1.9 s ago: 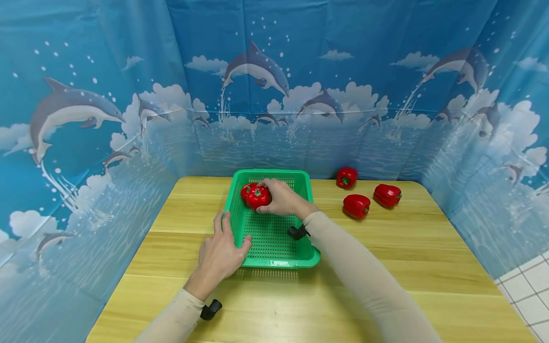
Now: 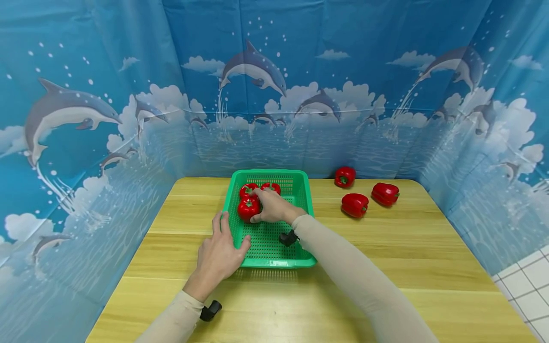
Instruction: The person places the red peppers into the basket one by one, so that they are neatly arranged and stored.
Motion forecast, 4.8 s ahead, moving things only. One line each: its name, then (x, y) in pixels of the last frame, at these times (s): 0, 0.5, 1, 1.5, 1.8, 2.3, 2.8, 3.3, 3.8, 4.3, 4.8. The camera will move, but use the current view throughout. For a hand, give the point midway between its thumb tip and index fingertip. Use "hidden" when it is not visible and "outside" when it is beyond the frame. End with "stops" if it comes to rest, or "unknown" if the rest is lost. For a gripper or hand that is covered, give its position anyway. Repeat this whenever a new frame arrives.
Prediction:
right hand: (258, 207) (261, 205) (268, 201) (278, 194) (286, 190) (304, 191) (324, 194) (344, 196) (356, 198) (360, 200) (361, 202)

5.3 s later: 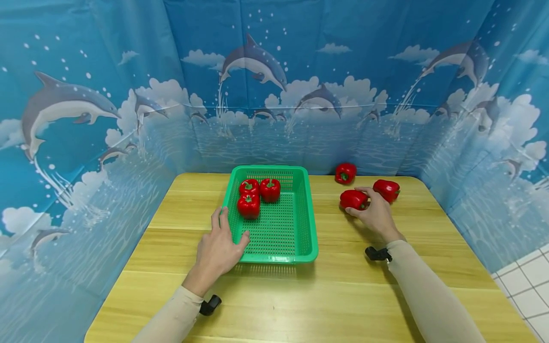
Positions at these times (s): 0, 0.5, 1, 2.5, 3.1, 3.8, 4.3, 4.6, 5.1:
red bell pepper: (353, 200) (350, 198) (345, 196) (327, 190) (320, 188) (313, 187) (306, 187) (301, 187) (294, 187)
right hand: (360, 198) (358, 197) (353, 196) (334, 189) (326, 188) (320, 186) (313, 184) (309, 183) (299, 184)

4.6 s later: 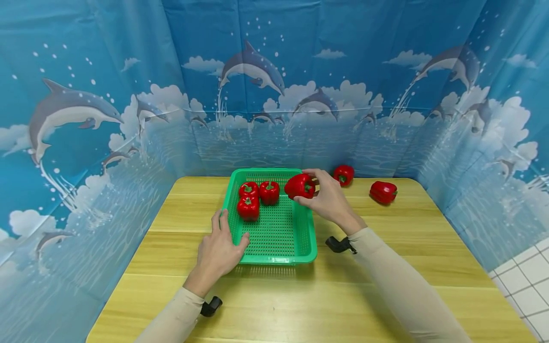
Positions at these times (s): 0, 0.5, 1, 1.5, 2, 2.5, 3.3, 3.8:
red bell pepper: (299, 188) (292, 188) (284, 190) (275, 195) (271, 200) (270, 204) stops
right hand: (307, 185) (298, 186) (288, 187) (279, 195) (277, 200) (276, 203) (278, 202) (283, 194)

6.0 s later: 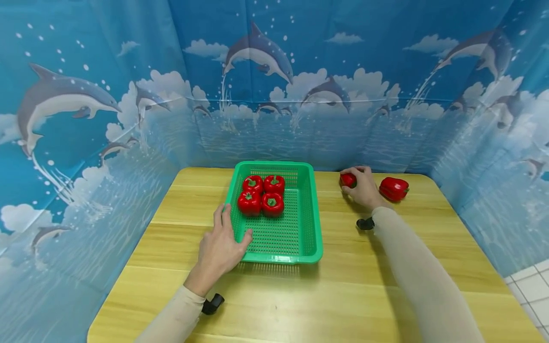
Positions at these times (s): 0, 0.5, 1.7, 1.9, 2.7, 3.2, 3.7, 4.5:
red bell pepper: (347, 180) (349, 184) (349, 190) (348, 190) (340, 193) (336, 191) (324, 186) (296, 189)
right hand: (350, 180) (355, 183) (357, 188) (356, 188) (348, 190) (343, 188) (330, 185) (300, 187)

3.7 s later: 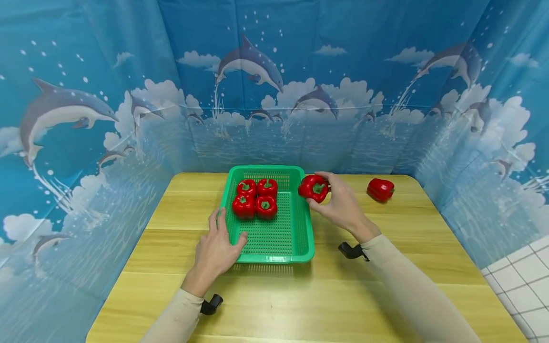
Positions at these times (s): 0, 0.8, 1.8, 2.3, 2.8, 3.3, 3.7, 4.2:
red bell pepper: (314, 189) (288, 192) (262, 204) (252, 211) (249, 217) (245, 221) (241, 227) (241, 226)
right hand: (320, 187) (292, 190) (266, 204) (257, 212) (253, 217) (250, 220) (252, 224) (255, 221)

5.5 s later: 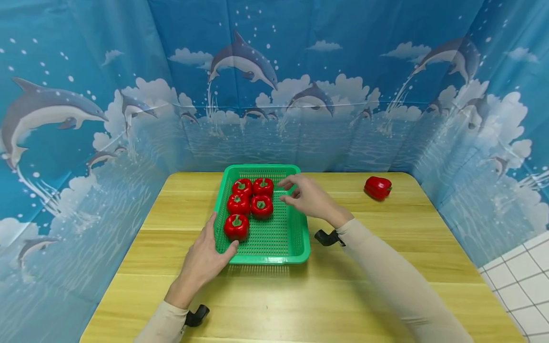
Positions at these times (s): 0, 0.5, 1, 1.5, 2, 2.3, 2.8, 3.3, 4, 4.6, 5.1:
red bell pepper: (377, 188) (377, 188) (377, 188) (377, 188) (377, 188) (377, 188) (377, 188) (374, 186) (371, 185) (364, 186) (354, 189)
right hand: (287, 193) (311, 182) (332, 178) (351, 177) (370, 177) (378, 178) (386, 179) (386, 183) (383, 184) (377, 186) (368, 189)

